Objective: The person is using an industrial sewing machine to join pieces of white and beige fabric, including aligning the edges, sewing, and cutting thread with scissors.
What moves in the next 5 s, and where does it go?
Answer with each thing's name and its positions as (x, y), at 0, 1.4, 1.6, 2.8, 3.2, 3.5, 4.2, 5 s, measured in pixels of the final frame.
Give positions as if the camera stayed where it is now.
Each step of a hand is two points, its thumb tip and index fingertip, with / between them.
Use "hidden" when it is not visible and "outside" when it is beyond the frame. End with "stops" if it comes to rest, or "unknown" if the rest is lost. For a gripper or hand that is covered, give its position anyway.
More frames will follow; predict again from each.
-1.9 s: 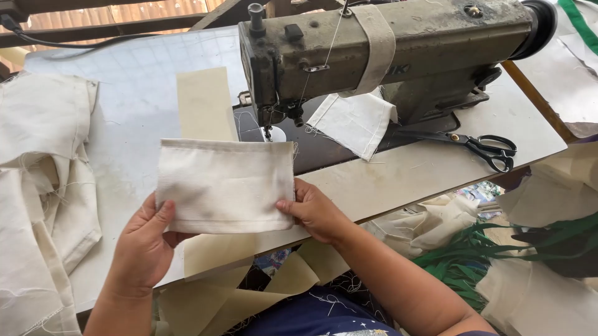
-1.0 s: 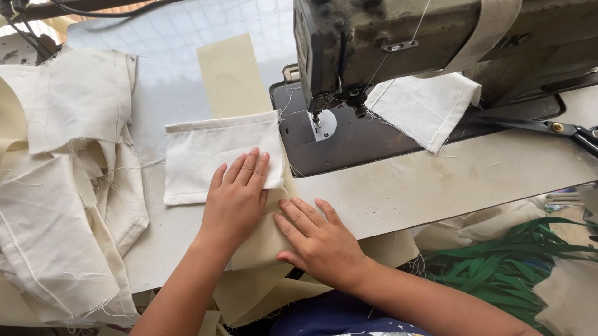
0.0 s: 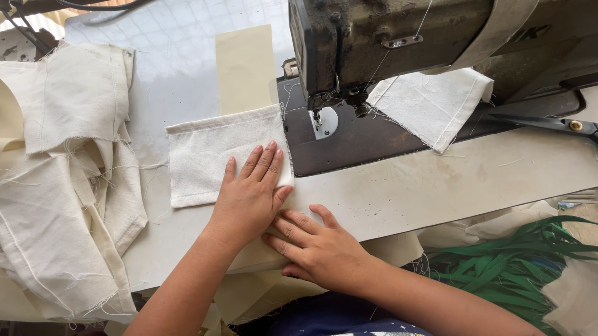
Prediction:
white hemmed fabric rectangle: (229, 156) (226, 157) (225, 158) (221, 160) (224, 157) (223, 156) (251, 151) (260, 167)
long beige fabric strip: (262, 246) (258, 237) (257, 237) (256, 234) (256, 235) (256, 232) (279, 226) (295, 231)
left hand: (289, 187)/(279, 152) (284, 173)/(279, 125) (285, 176)/(271, 119) (281, 174)/(264, 122) (285, 174)/(267, 121) (285, 174)/(267, 120) (311, 167)/(294, 115) (324, 181)/(309, 139)
right hand: (283, 269)/(267, 236) (282, 286)/(264, 230) (282, 288)/(264, 232) (284, 218)/(279, 199) (279, 234)/(271, 205) (333, 178)/(329, 168) (334, 97)/(339, 102) (332, 105)/(343, 111)

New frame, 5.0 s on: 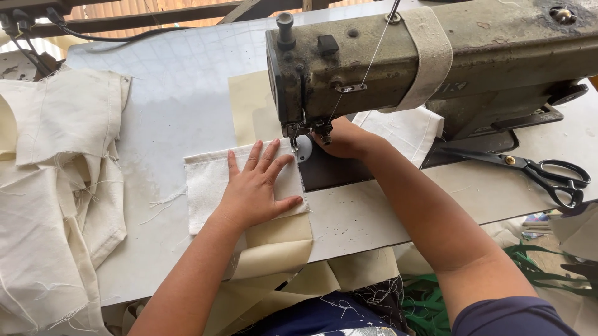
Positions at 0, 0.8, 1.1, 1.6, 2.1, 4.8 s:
long beige fabric strip: (275, 245) (284, 247) stops
left hand: (302, 199)/(291, 161) (310, 208)/(299, 167) stops
right hand: (312, 133)/(322, 138) (315, 134)/(306, 140) (305, 145)/(310, 142) (303, 154)/(303, 154) (298, 154)/(300, 153) unknown

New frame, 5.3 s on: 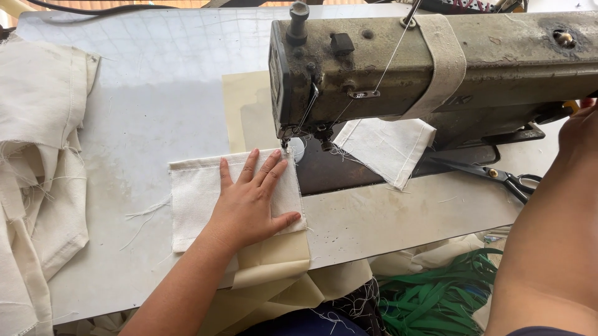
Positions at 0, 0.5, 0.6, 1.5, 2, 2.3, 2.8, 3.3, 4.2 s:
white hemmed fabric rectangle: (236, 199) (235, 199) (236, 200) (236, 200) (236, 198) (237, 199) (238, 198) (236, 197) (236, 181)

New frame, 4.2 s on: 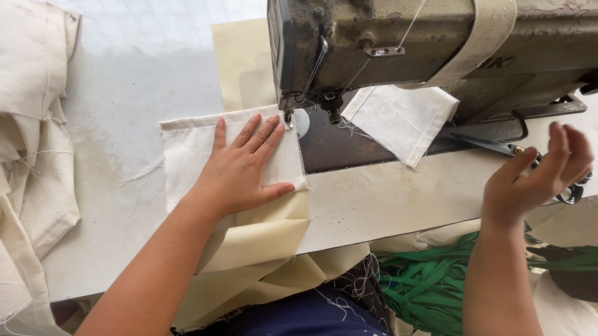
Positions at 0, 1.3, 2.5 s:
white hemmed fabric rectangle: (234, 158) (232, 157) (220, 112)
long beige fabric strip: (264, 231) (261, 238) (240, 210)
left hand: (294, 189)/(282, 126) (285, 187)/(292, 189) (269, 151)/(282, 147)
right hand: (531, 153)/(543, 126) (330, 209)/(302, 188) (501, 139)/(522, 110)

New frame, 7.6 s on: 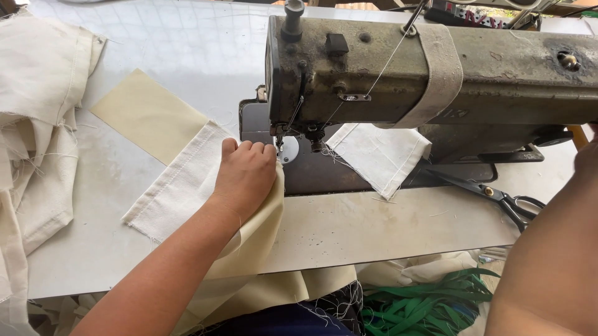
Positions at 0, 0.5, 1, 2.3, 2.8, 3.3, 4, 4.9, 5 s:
white hemmed fabric rectangle: (194, 187) (190, 202) (184, 232) (149, 223) (134, 238) (174, 162) (146, 208) (216, 241) (210, 248)
long beige fabric strip: (251, 237) (258, 243) (256, 277) (231, 272) (221, 266) (197, 207) (208, 236) (72, 195) (64, 189)
black tailor's scissors: (493, 193) (493, 193) (493, 193) (288, 257) (366, 251) (428, 205) (423, 174) stops
left hand: (264, 160)/(263, 164) (249, 184)/(264, 191) (252, 216)/(263, 226) (238, 260)/(246, 225) (231, 251)/(230, 211) (163, 106)/(145, 90) (160, 151)/(148, 122) (188, 185)/(172, 167) (189, 187)/(180, 161)

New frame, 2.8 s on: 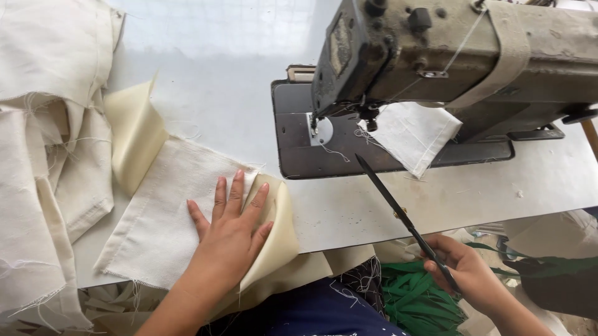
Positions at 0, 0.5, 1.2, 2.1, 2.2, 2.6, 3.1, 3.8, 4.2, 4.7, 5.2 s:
white hemmed fabric rectangle: (178, 215) (196, 141) (179, 187) (252, 217) (247, 224) (273, 191) (286, 198) (265, 195) (273, 202) (275, 190) (278, 184)
long beige fabric strip: (271, 238) (222, 187) (251, 211) (114, 172) (106, 166) (126, 147) (212, 73) (216, 77) (216, 77) (224, 85) (210, 72)
black tailor's scissors: (404, 219) (457, 176) (449, 147) stops
left hand: (272, 225)/(269, 187) (186, 83)/(164, 66) (192, 128)/(176, 98) (223, 162)/(204, 144) (225, 164)/(211, 138) (242, 139)/(233, 115) (222, 62)/(234, 52) (308, 220)/(302, 181) (319, 243)/(312, 191) (258, 303)/(279, 270) (333, 225)/(318, 180)
right hand: (421, 262)/(418, 260) (458, 217)/(459, 203) (289, 269)/(284, 267) (166, 125)/(165, 124) (174, 67)/(169, 63) (211, 225)/(204, 189) (246, 259)/(236, 208) (400, 231)/(409, 205) (332, 236)/(334, 205) (324, 213)/(337, 175) (341, 195)/(339, 172)

